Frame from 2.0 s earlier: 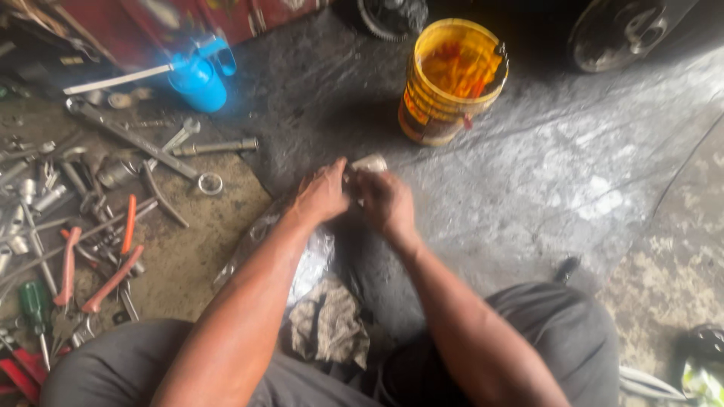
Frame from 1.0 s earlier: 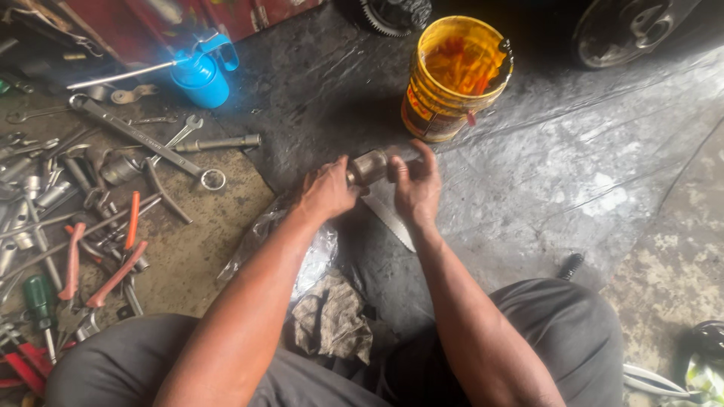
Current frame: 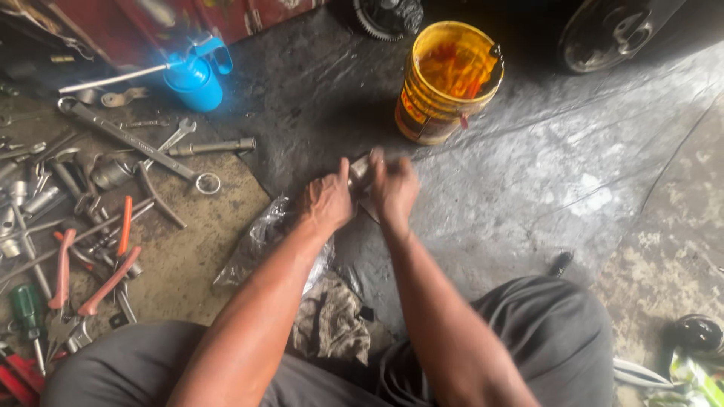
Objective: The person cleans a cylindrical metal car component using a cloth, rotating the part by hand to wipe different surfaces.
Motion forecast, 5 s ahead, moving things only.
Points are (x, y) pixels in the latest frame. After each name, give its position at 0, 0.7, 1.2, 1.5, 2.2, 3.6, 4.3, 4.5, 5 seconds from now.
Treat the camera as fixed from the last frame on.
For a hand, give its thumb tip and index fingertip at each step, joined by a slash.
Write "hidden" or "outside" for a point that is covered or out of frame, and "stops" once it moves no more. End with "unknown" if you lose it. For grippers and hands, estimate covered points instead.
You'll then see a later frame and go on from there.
cylindrical metal car part: (360, 171) (360, 169) (375, 172) (373, 162) (367, 168) (376, 166) (371, 167) (369, 170) (375, 163)
left hand: (342, 190)/(341, 154) (344, 186)/(343, 153) (352, 195)/(344, 159) (357, 187)/(345, 153) (352, 194)/(346, 155) (358, 184)/(353, 146) (353, 194)/(349, 159) (356, 189)/(349, 150) (360, 185)/(351, 145)
right hand: (376, 152)/(385, 164) (381, 145)/(388, 155) (381, 169)/(386, 179) (377, 167)/(381, 173) (389, 154)/(394, 160) (389, 160)/(424, 148) (398, 157)/(422, 152) (388, 163)/(417, 155) (374, 172)/(395, 162)

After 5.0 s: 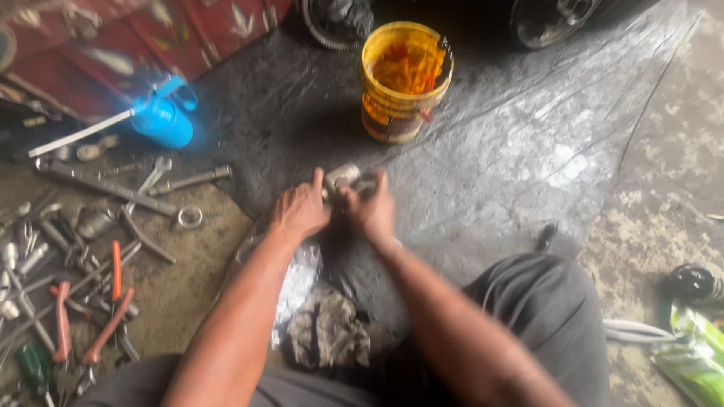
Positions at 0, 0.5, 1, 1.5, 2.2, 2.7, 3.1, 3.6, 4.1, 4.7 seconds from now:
cylindrical metal car part: (342, 179) (331, 186) (343, 183) (336, 190) (344, 187) (333, 189) (339, 185) (331, 189) (333, 190) (337, 187)
left hand: (330, 202)/(316, 165) (329, 205)/(314, 169) (332, 206)/(316, 173) (325, 206)/(317, 171) (331, 211)/(315, 171) (319, 209)/(308, 177) (323, 207)/(311, 177) (317, 209)/(312, 176) (330, 212)/(314, 180) (337, 211)/(311, 173)
right hand: (339, 188)/(359, 176) (343, 185)/(338, 167) (353, 227)/(343, 166) (338, 212)/(344, 159) (339, 214)/(337, 162) (352, 236)/(344, 175) (347, 234)/(340, 175) (338, 215)/(343, 163) (343, 238)/(347, 174) (389, 171)/(387, 159)

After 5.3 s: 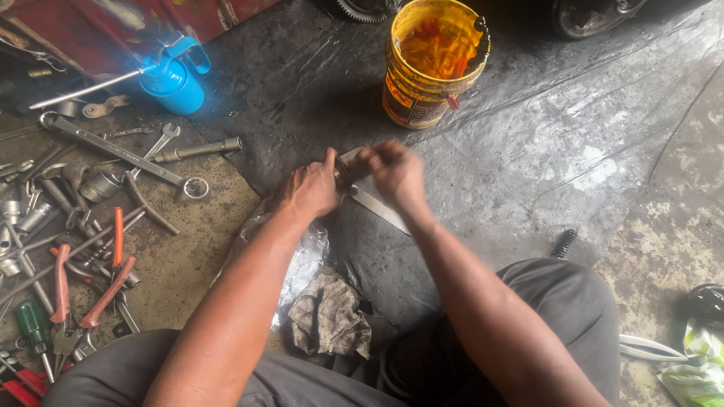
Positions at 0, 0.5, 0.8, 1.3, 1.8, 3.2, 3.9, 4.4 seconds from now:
right hand: (366, 158)/(371, 155) (360, 162)/(375, 166) (365, 153)/(375, 161) (362, 156)/(368, 167) (356, 159)/(363, 168) (354, 158)/(373, 166) (355, 143)/(365, 145) (360, 143)/(370, 145)

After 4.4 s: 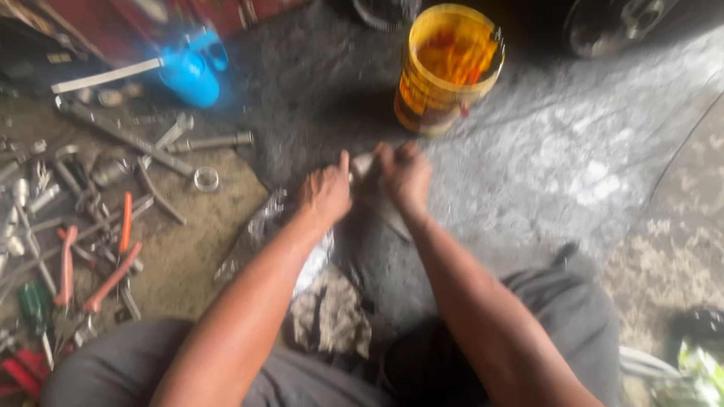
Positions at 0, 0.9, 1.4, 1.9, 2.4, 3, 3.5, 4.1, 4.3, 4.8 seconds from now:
cylindrical metal car part: (362, 167) (366, 159) (408, 141) (415, 154) (418, 169) (377, 109) (353, 139) (356, 160) stops
dirty beige rag: (330, 314) (341, 312) (386, 117) (499, 141) (442, 145) (385, 259) (351, 285) stops
flat metal saw blade: (387, 215) (387, 215) (387, 215) (387, 215) (387, 215) (387, 215) (396, 177) (404, 143) (402, 139) (397, 145)
left hand: (344, 181)/(340, 147) (374, 185)/(344, 144) (382, 161)/(352, 139) (405, 187)/(400, 126) (397, 186)/(414, 136) (379, 151)/(357, 85) (361, 171)/(324, 133) (369, 184)/(337, 156) (368, 185)/(335, 155) (360, 186)/(335, 160)
right hand: (374, 145)/(383, 147) (344, 287)/(342, 258) (384, 162)/(386, 123) (500, 110)/(499, 113) (451, 123)/(448, 120) (363, 236)/(366, 197) (393, 216)/(403, 215) (384, 157)/(390, 149) (384, 154)/(390, 138) (383, 156)/(383, 147)

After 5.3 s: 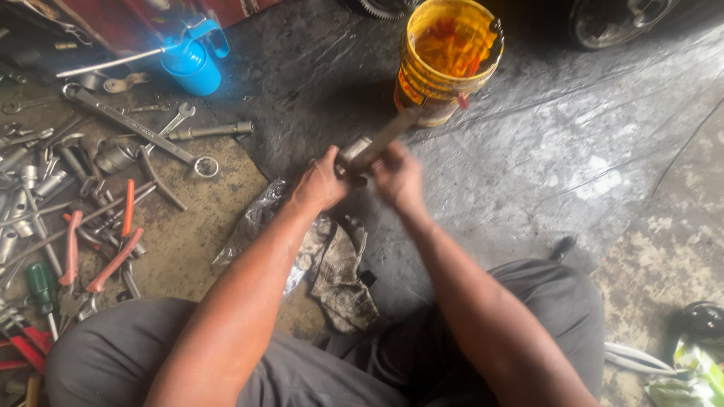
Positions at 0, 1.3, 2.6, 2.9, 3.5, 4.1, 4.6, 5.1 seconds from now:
cylindrical metal car part: (354, 155) (366, 174) (407, 104) (387, 69) (382, 70) (466, 101) (484, 136) (436, 127)
dirty beige rag: (340, 272) (340, 272) (413, 180) (443, 193) (412, 172) (436, 132) (448, 115) (422, 167)
flat metal saw blade: (385, 138) (413, 158) hidden (451, 198) stops
left hand: (362, 183)/(334, 151) (365, 199)/(347, 159) (389, 142)/(379, 87) (397, 119)/(357, 66) (398, 114)/(350, 65) (432, 147)/(434, 85) (466, 163)/(447, 92) (404, 163)/(400, 100)
right hand: (375, 160)/(375, 145) (400, 172)/(397, 169) (416, 155)/(413, 119) (430, 164)/(421, 155) (440, 142)/(421, 132) (492, 114)/(511, 83) (488, 110)/(471, 105) (463, 125)/(453, 110)

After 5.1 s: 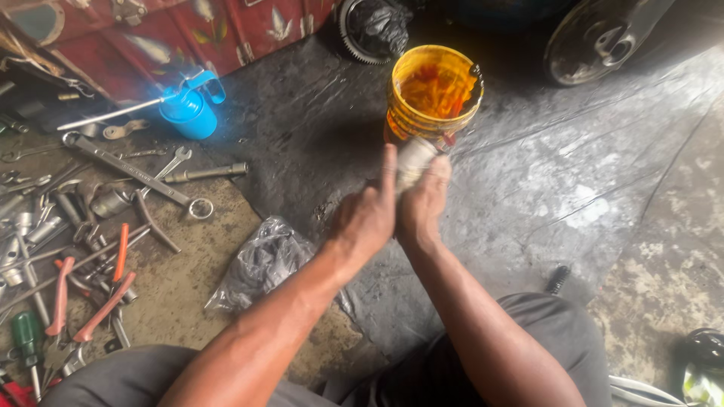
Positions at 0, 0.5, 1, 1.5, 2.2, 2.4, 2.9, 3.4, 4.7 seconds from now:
cylindrical metal car part: (414, 162) (359, 154) (349, 181) (343, 184) (341, 185) (343, 184) (349, 175) (348, 181) (355, 187)
dirty beige rag: (405, 198) (367, 270) (350, 273) stops
flat metal saw blade: (396, 244) (396, 244) (369, 211) (347, 179) (331, 180) (333, 177) (310, 185) (317, 186) (378, 176)
left hand: (386, 195)/(379, 138) (356, 186)/(333, 128) (347, 201)/(326, 174) (341, 188)/(313, 177) (340, 190)/(317, 178) (341, 190)/(319, 178) (340, 193)/(321, 178) (343, 194)/(322, 173) (340, 212)/(330, 173)
right hand: (440, 159)/(432, 144) (364, 251)/(353, 225) (374, 224)/(388, 223) (375, 184)/(377, 187) (363, 186)/(367, 189) (364, 184)/(371, 180) (351, 191)/(354, 194) (361, 194)/(366, 193) (386, 169)/(384, 176)

